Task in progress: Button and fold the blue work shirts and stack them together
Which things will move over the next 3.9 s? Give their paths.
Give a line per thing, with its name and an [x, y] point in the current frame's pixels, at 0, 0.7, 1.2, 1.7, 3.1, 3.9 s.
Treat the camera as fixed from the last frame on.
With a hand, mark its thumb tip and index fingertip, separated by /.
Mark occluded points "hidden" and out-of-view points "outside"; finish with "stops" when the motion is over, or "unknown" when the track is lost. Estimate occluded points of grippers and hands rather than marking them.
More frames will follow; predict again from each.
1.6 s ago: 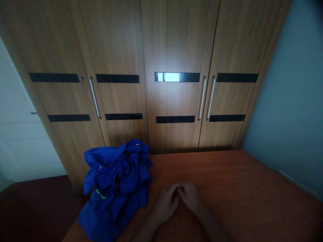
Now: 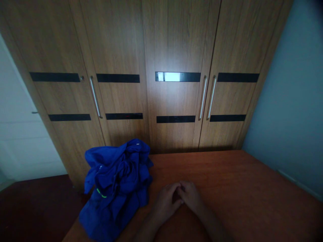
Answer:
blue work shirt with neon stripes: [122, 175] [122, 175] [122, 175] [122, 176] [180, 190] [188, 188]
left hand: [180, 202]/[183, 187] [178, 197]/[184, 184] [138, 157]/[125, 145] [136, 170]/[130, 158] [173, 191]/[163, 177] [154, 167]/[156, 167]
right hand: [180, 188]/[176, 191] [180, 185]/[177, 190] [178, 183]/[179, 192] [178, 182]/[178, 192] [186, 181]/[180, 173] [228, 152]/[224, 151]

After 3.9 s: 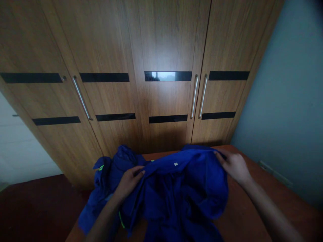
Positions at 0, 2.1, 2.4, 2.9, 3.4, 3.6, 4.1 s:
left hand: [146, 171]/[149, 170] [137, 210]/[139, 198] [147, 197]/[148, 189] [162, 200]/[165, 191] [155, 200]/[154, 195] [158, 183]/[158, 186] [134, 163]/[135, 165]
right hand: [215, 154]/[212, 151] [198, 190]/[194, 180] [196, 182]/[193, 175] [192, 191]/[189, 183] [201, 197]/[199, 190] [199, 200]/[197, 193] [194, 209]/[194, 194]

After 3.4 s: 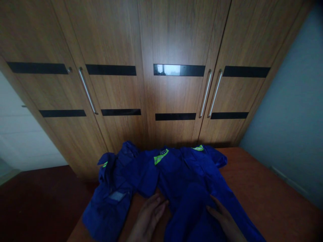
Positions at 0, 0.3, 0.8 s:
blue work shirt with neon stripes: [188, 194] [184, 193] [178, 193]
left hand: [161, 201]/[159, 196] [163, 183]/[163, 187] [140, 161]/[140, 163]
right hand: [210, 203]/[207, 194] [208, 206]/[204, 197] [202, 215]/[201, 198]

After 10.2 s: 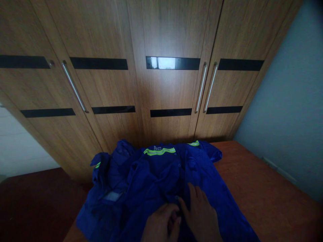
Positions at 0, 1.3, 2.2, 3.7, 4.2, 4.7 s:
blue work shirt with neon stripes: [178, 194] [180, 192] [180, 188] [181, 188] [182, 190] [182, 191]
left hand: [179, 223]/[183, 217] [173, 200]/[177, 196] [181, 195]/[180, 198] [180, 191]/[179, 190] [179, 193]/[179, 195] [177, 197]/[182, 198]
right hand: [185, 197]/[189, 186] [193, 195]/[187, 196] [191, 191]/[184, 189] [191, 192]/[189, 184] [185, 199]/[183, 190] [183, 209]/[180, 192]

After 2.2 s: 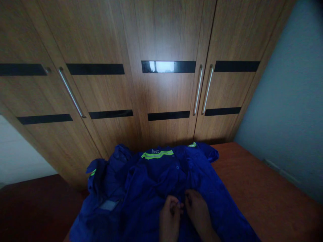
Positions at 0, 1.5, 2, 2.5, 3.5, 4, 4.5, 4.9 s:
left hand: [180, 203]/[179, 206] [179, 199]/[178, 198] [178, 201]/[178, 203] [176, 205]/[181, 207] [177, 202]/[177, 200] [179, 206]/[181, 205] [180, 205]/[181, 204] [178, 196]/[183, 197]
right hand: [191, 198]/[184, 196] [191, 200]/[188, 191] [184, 208]/[183, 197] [182, 218]/[179, 200] [181, 207]/[176, 200] [183, 199]/[182, 204] [183, 202]/[185, 211] [181, 182]/[182, 179]

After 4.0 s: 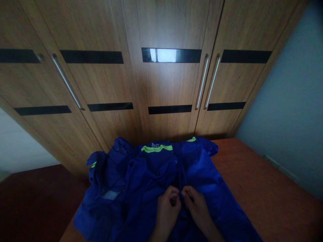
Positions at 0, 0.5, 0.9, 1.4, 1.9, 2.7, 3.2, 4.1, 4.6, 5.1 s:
left hand: [178, 198]/[181, 197] [179, 197]/[181, 196] [177, 188]/[182, 189] [172, 181]/[176, 180] [173, 166]/[171, 168] [176, 172]/[174, 171] [175, 170]/[174, 172] [174, 170]/[173, 172] [175, 173]/[175, 174] [174, 172]/[176, 173]
right hand: [183, 192]/[181, 196] [183, 194]/[185, 203] [181, 175]/[182, 172] [183, 168]/[182, 167] [179, 173]/[177, 172] [178, 178]/[176, 176] [178, 179]/[176, 178] [179, 173]/[179, 173] stops

